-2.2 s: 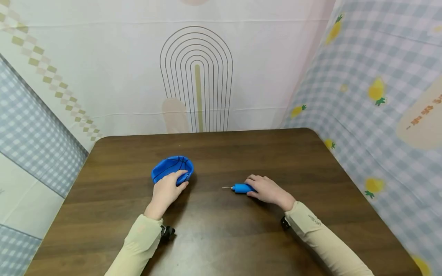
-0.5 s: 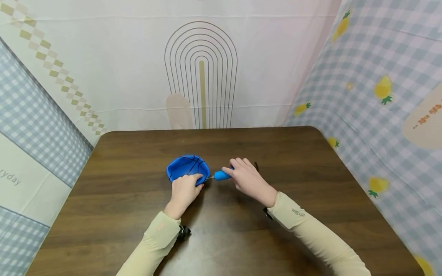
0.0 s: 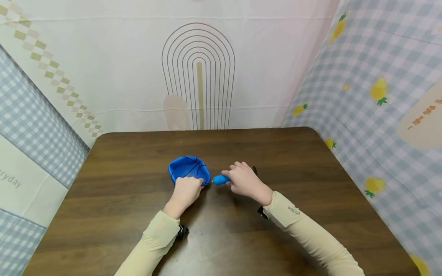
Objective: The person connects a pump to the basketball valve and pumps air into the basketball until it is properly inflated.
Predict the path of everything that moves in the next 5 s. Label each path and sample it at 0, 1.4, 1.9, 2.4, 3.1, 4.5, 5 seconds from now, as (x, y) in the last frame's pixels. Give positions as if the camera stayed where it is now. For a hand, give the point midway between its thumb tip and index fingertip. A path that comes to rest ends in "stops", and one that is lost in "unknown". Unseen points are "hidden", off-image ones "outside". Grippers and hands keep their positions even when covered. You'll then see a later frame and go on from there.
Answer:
blue hand pump with black plunger: (230, 177) (224, 179) (221, 178) (220, 178) (224, 181) (218, 175) (218, 176)
right hand: (227, 179) (222, 184) (219, 184) (217, 185) (220, 182) (217, 181) (214, 183)

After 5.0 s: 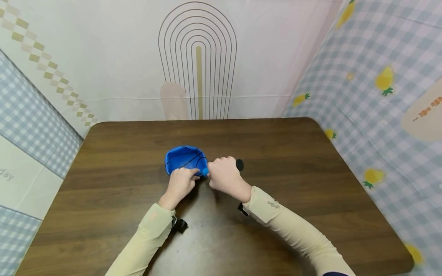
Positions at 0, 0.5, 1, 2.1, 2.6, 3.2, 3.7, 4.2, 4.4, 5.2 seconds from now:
blue hand pump with black plunger: (220, 169) (217, 170) (214, 170) (221, 181) (216, 181) (215, 176) (213, 175) (210, 168) (212, 175) (209, 172)
left hand: (201, 174) (201, 175) (201, 171) (207, 180) (223, 183) (229, 178) (227, 177) (226, 170) stops
right hand: (215, 176) (211, 177) (211, 178) (231, 181) (225, 183) (227, 177) (232, 180) (258, 179) (255, 180) (248, 181)

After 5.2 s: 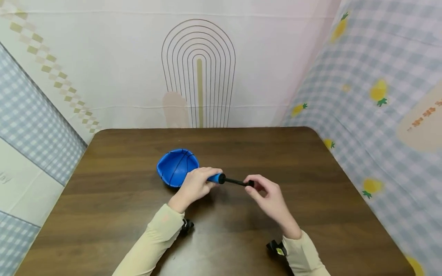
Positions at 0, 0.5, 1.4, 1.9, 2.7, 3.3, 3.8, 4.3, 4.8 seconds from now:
blue hand pump with black plunger: (208, 177) (211, 180) (209, 180) (207, 179) (205, 183) (212, 177) (214, 180) (216, 181) (217, 182)
left hand: (224, 178) (227, 180) (223, 181) (220, 180) (221, 183) (227, 177) (232, 179) (232, 182) (232, 184)
right hand: (245, 186) (230, 183) (232, 184) (225, 183) (219, 187) (235, 178) (231, 183) (258, 189) (238, 191)

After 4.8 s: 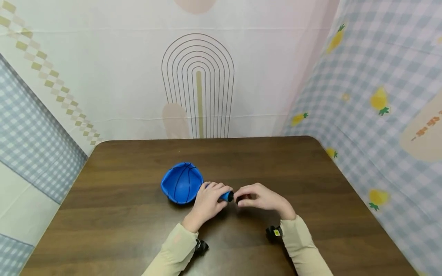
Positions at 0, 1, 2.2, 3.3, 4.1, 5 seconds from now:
deflated blue basketball: (182, 182) (168, 186) stops
blue hand pump with black plunger: (217, 193) (206, 195) (205, 195) stops
left hand: (232, 196) (221, 199) (222, 199) (221, 195) (219, 197) (219, 199)
right hand: (238, 203) (231, 208) (252, 209) (248, 203) (242, 205) (242, 205)

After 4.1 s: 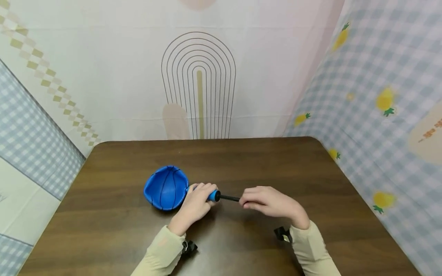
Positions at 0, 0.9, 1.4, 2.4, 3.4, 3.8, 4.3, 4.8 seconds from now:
deflated blue basketball: (166, 188) (166, 189) (166, 189) (164, 188) (167, 186) (172, 186) (170, 185) (176, 185)
right hand: (243, 208) (244, 208) (227, 210) (227, 213) (232, 213) (231, 216) (242, 211) (229, 213)

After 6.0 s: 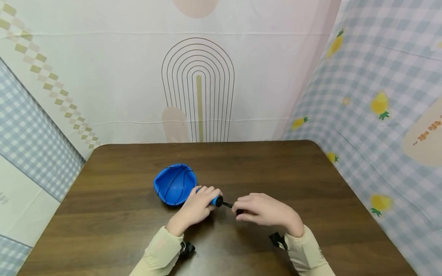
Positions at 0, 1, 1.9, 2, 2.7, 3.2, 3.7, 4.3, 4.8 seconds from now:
deflated blue basketball: (175, 184) (166, 183) (166, 182) (164, 183) (169, 185) stops
blue hand pump with black plunger: (209, 197) (200, 193) (200, 194) (200, 194) (204, 198) stops
right hand: (237, 217) (239, 214) (235, 210) (240, 209) (227, 215) (237, 212) (222, 209) (229, 209) (223, 212)

